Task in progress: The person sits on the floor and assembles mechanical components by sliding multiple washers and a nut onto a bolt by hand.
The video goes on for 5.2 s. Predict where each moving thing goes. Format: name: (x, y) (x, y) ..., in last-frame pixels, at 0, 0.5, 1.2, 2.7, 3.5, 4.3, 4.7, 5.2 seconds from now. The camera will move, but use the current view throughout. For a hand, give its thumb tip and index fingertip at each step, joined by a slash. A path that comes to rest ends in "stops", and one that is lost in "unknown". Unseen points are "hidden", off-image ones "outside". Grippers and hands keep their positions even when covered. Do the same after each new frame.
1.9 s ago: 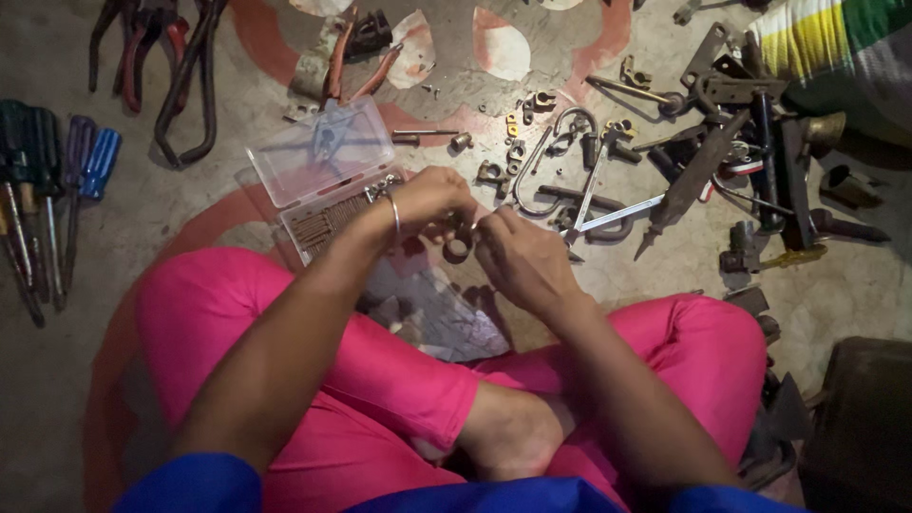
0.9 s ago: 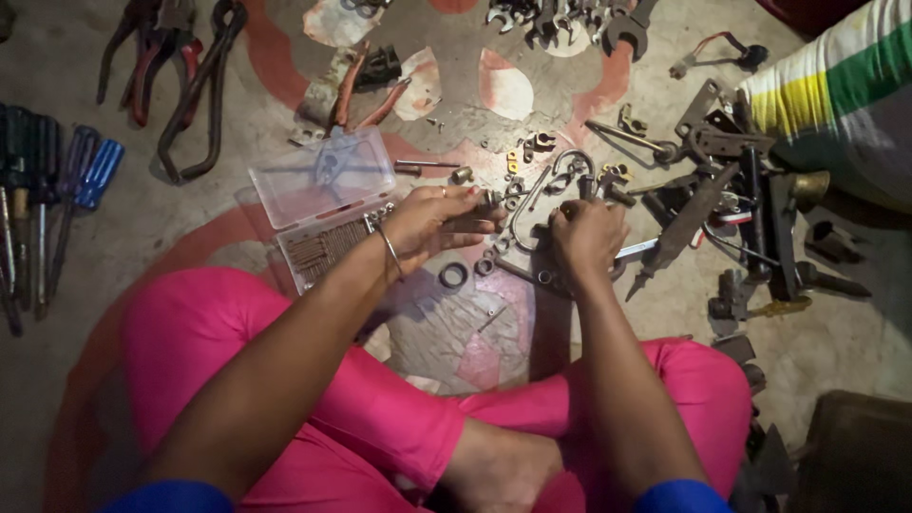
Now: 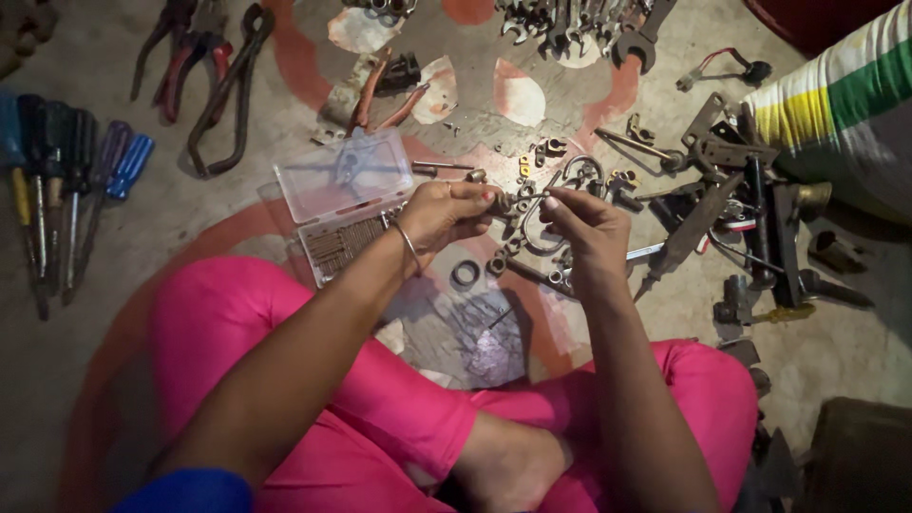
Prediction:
thin metal screw: (533, 197) (530, 198) (528, 218) (532, 209) stops
left hand: (489, 196)/(499, 198) (489, 199)/(497, 196) (489, 211)/(495, 203) (492, 205)/(497, 196) (495, 220)/(498, 195) (500, 215)/(501, 198) (501, 221)/(500, 195) (494, 190)/(496, 216)
right hand: (550, 206)/(549, 192) (550, 207)/(549, 194) (544, 227)/(546, 221) (547, 217)/(550, 206) (550, 208)/(549, 202) (551, 209)/(551, 203) (552, 209)/(544, 212) (550, 216)/(551, 202)

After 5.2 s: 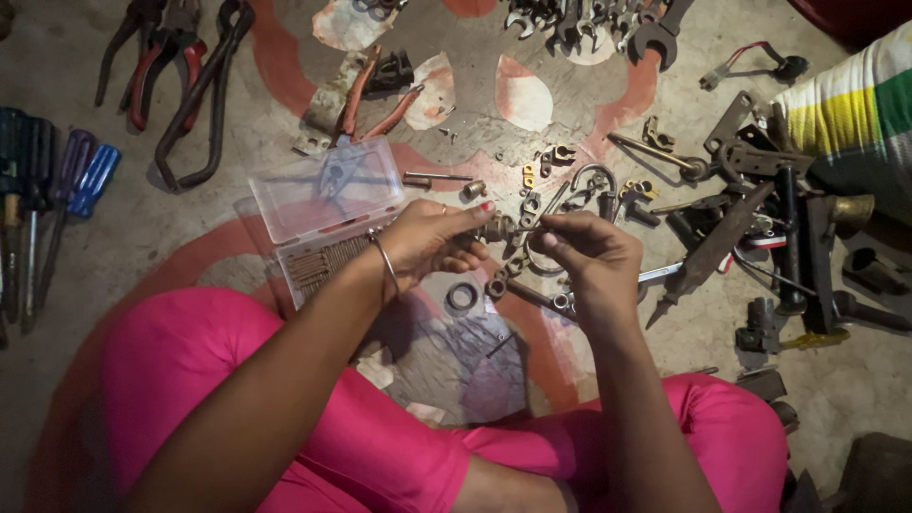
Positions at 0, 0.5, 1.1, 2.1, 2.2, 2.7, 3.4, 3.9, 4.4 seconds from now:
thin metal screw: (529, 228) (526, 229) (526, 232) (516, 234) (514, 237) (526, 227) (514, 237) stops
left hand: (482, 208)/(487, 235) (490, 240)/(489, 211) (484, 243)/(480, 212) (477, 232)/(478, 210) (474, 231)/(476, 208) (460, 199)/(477, 173) (450, 190)/(463, 182) (447, 188)/(462, 179) (444, 185)/(457, 178)
right hand: (546, 237)/(548, 221) (544, 235)/(543, 225) (537, 237)/(541, 230) (524, 250)/(537, 237) (520, 255)/(537, 228) (544, 234)/(543, 228) (530, 229)/(524, 262) (532, 227)/(513, 266) (529, 232)/(511, 255)

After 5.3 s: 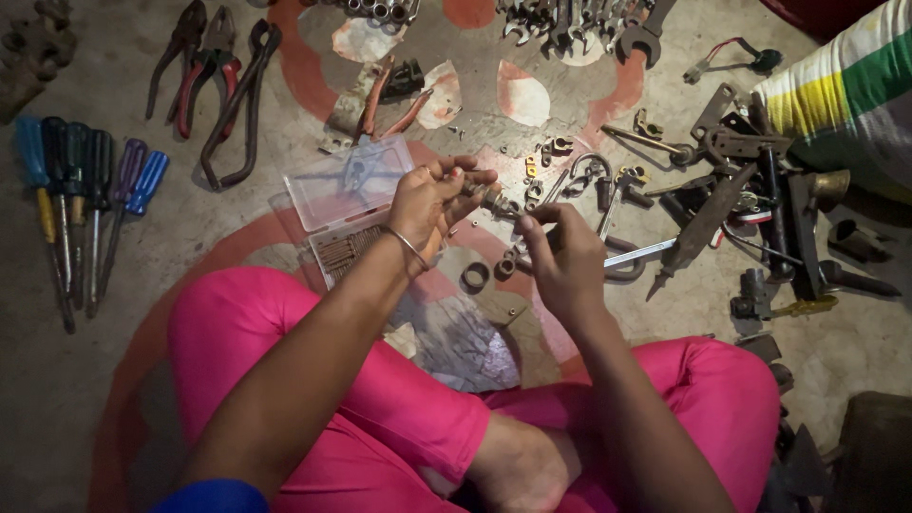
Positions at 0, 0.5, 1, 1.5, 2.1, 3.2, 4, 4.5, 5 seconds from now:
bolt assembly with washers and nut: (494, 198) (494, 201) (495, 201) (495, 202) (496, 201) (508, 233) (502, 227) stops
left hand: (460, 170)/(471, 164) (459, 172)/(472, 164) (458, 170)/(469, 164) (460, 169)/(472, 163) (463, 173)/(475, 162) (518, 211)/(519, 225) (502, 216)/(502, 222) stops
right hand: (533, 217)/(534, 228) (528, 219)/(529, 224) (530, 220)/(533, 225) (531, 216)/(524, 231) (541, 208)/(524, 236) (542, 216)/(535, 210) (534, 223)/(538, 214) (526, 226)/(524, 235) (564, 210)/(533, 211)

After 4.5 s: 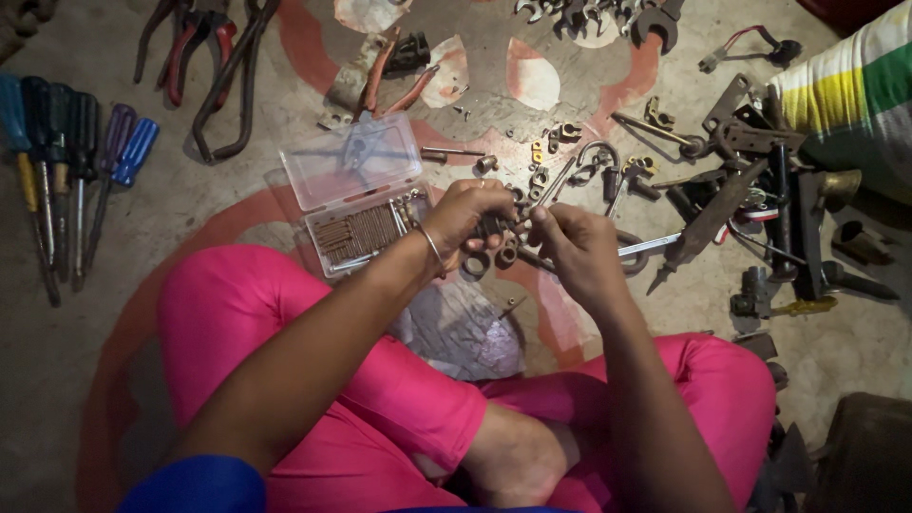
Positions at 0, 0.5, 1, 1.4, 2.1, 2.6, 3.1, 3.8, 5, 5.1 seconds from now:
right hand: (533, 215)/(530, 223) (573, 199)/(540, 199) (537, 209)/(536, 219) (530, 213)/(526, 215) (529, 217)/(529, 218) (526, 223)/(531, 211) (524, 215)/(527, 215) (522, 225)/(528, 221) (525, 217)/(528, 233) (522, 228)/(528, 228)

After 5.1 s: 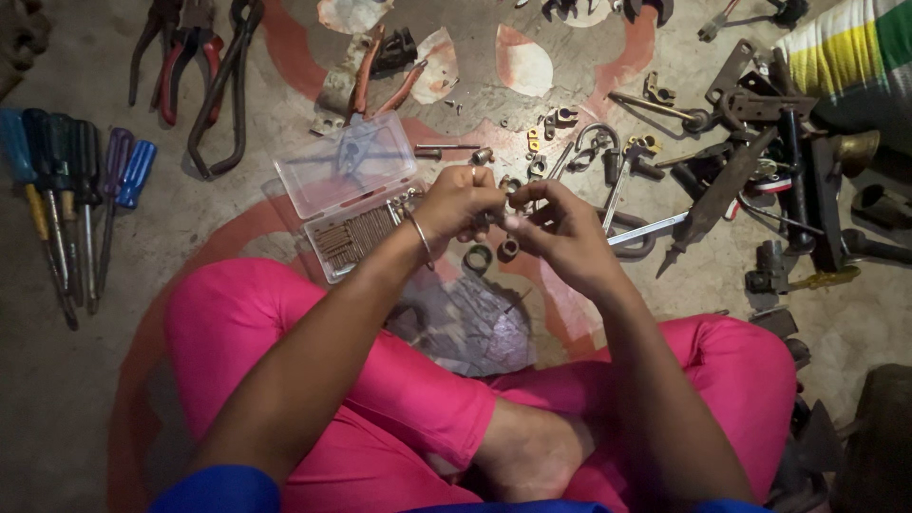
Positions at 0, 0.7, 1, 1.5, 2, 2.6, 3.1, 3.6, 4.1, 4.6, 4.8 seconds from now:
bolt assembly with washers and nut: (499, 214) (500, 211) (507, 210) (512, 209) (509, 207) (509, 202) (532, 177) (528, 188) (530, 166) stops
left hand: (504, 196)/(491, 204) (502, 190)/(500, 198) (523, 191)/(516, 213) (520, 192)/(524, 208) (512, 178)/(492, 218) (506, 164)/(491, 195) (504, 173)/(523, 171) (501, 170)/(506, 180) (505, 153)/(512, 140) (500, 156)/(508, 136) (503, 161)/(504, 144)
right hand: (516, 219)/(522, 219) (521, 216)/(524, 207) (525, 209)/(533, 200) (535, 205)/(541, 195) (546, 197)/(549, 199) (536, 206)/(538, 205) (573, 182)/(573, 181) (572, 172)/(563, 218) (577, 175)/(560, 211) stops

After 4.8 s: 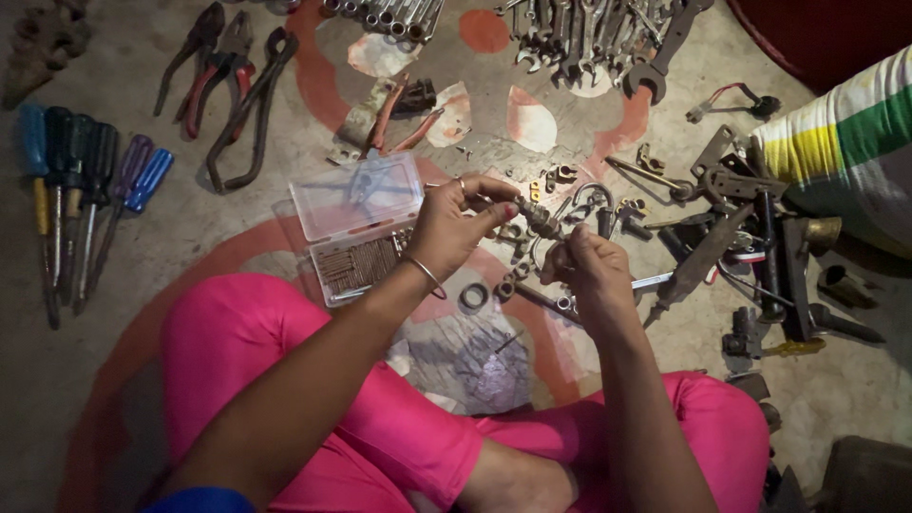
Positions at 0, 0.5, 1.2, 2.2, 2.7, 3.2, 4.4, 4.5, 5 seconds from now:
bolt assembly with washers and nut: (537, 217) (538, 231) (525, 219) (489, 232) (471, 238) hidden (521, 233) (521, 233) (534, 241)
thin metal screw: hidden hidden (548, 232) hidden hidden hidden (552, 249) (550, 248) (558, 254)
left hand: (511, 210)/(513, 195) (510, 228)/(512, 215) (496, 200)/(499, 192) (458, 170)/(471, 188) (447, 164)/(461, 180) (458, 165)/(463, 182) (491, 214)/(506, 218) (491, 214)/(507, 218) (510, 222)/(528, 227)
right hand: (583, 227)/(565, 262) (587, 232)/(567, 263) (561, 237)/(545, 251) (500, 253)/(492, 276) (475, 261)/(483, 253) (496, 257)/(482, 273) (559, 261)/(569, 247) (553, 262)/(566, 248) (571, 250)/(568, 257)

